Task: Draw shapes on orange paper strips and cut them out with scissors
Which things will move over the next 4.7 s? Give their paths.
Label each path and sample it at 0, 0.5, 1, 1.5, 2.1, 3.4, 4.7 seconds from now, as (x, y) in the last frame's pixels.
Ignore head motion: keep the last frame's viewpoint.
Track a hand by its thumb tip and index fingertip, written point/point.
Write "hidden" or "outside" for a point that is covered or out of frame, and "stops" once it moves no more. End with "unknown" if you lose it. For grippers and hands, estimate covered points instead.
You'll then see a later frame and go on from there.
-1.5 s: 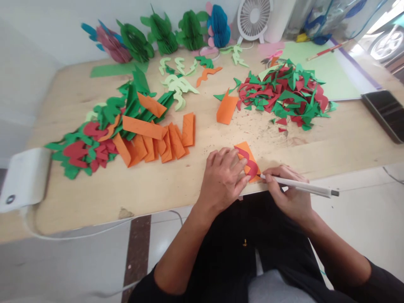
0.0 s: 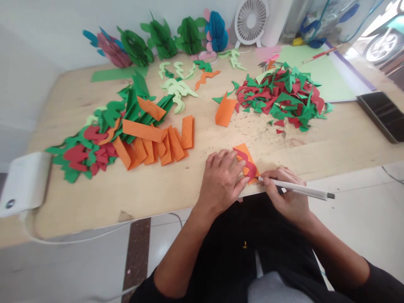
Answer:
white pen: (296, 187) (296, 186) (296, 186) (295, 185) (297, 187) (295, 190) (284, 196)
right hand: (265, 177)/(262, 182) (266, 175)/(264, 179) (267, 173)/(264, 177) (267, 172)/(264, 176) (268, 175)/(264, 179) (264, 179)/(262, 185) (259, 179)/(253, 172)

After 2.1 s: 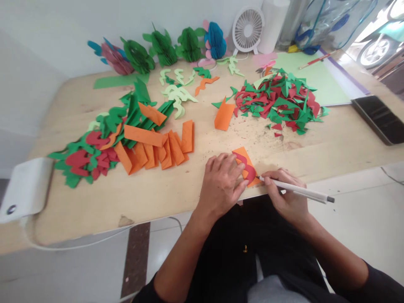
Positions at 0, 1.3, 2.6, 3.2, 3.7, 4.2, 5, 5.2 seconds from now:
white pen: (295, 189) (293, 192) (282, 199) stops
left hand: (246, 180)/(244, 167) (245, 180)/(244, 168) (246, 181)/(245, 168) (242, 185)/(245, 170) (240, 185)/(244, 169) (237, 185)/(242, 170) stops
right hand: (266, 178)/(263, 182) (263, 182)/(261, 188) (258, 182)/(252, 175) stops

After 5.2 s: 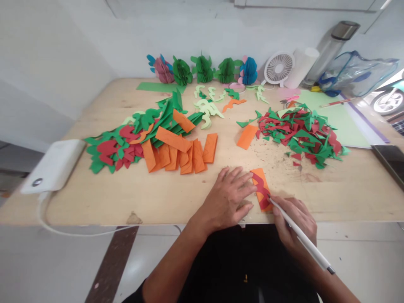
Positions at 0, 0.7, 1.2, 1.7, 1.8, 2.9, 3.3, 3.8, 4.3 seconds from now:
white pen: (301, 236) (301, 235) (301, 236) (306, 219) (306, 211) (285, 188) (285, 191) (291, 195) (294, 198)
right hand: (275, 209)/(270, 201) (275, 208)/(271, 201) (275, 209)/(270, 200) (276, 200)/(269, 196) (274, 195)/(268, 192) (260, 180)/(257, 182) (261, 183)/(259, 184) (266, 185)/(263, 187) (267, 187)/(265, 188)

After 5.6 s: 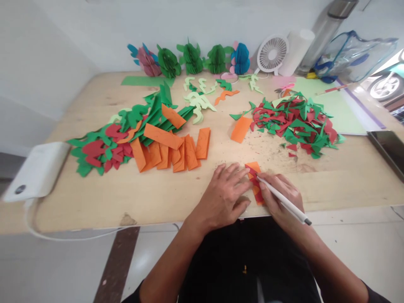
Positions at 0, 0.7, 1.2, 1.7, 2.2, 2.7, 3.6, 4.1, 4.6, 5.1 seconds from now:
white pen: (283, 199) (289, 182) (286, 182) (287, 182) (290, 183) (291, 183) (290, 184) (287, 184) (293, 187) (290, 207)
right hand: (261, 185)/(255, 179) (262, 177)/(259, 182) (260, 178)/(258, 182) (261, 178)/(258, 182) (262, 176)/(260, 181) (264, 177)/(261, 180) (262, 178)/(260, 182) (259, 179)/(257, 182) (265, 180)/(260, 182) (265, 193)/(258, 184)

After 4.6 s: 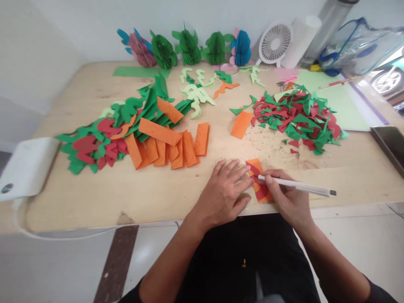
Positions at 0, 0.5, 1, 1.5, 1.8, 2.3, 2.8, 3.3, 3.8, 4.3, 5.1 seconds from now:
white pen: (296, 185) (292, 205) (292, 205) (294, 204) (299, 198) (294, 197) (293, 197) (298, 199) (301, 201) (303, 203) (299, 215)
left hand: (249, 197)/(254, 183) (249, 198)/(255, 183) (248, 213)/(258, 198) stops
right hand: (267, 178)/(262, 179) (267, 191)/(260, 182) (267, 190)/(259, 182) (268, 189)/(261, 183) (268, 188)/(263, 187) (265, 188)/(260, 188) (265, 188)/(261, 188) (268, 188)/(265, 189) (271, 190)/(267, 191) (272, 191)/(270, 193) (271, 196)/(265, 191)

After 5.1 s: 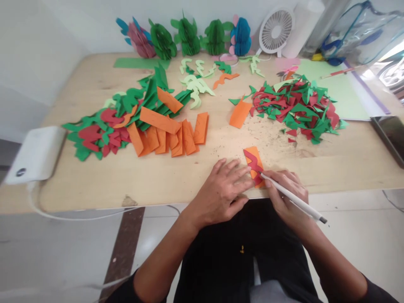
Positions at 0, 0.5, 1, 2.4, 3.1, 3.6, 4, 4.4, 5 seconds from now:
white pen: (293, 198) (297, 187) (293, 185) (294, 184) (298, 183) (297, 182) (301, 183) (294, 190) (277, 194)
left hand: (246, 199)/(255, 184) (246, 199)/(254, 185) (246, 199)/(254, 185) (246, 200)/(255, 186) (246, 199)/(256, 185) (245, 199)/(256, 185) (245, 200)/(256, 186) (246, 189)/(251, 179) (248, 171)/(250, 169)
right hand: (267, 181)/(261, 177) (266, 179)/(263, 182) (263, 179)/(261, 183) (265, 178)/(261, 181) (268, 175)/(265, 179) (268, 174)/(265, 175) (273, 172)/(268, 169) (273, 175)/(268, 165) (266, 176)/(263, 167)

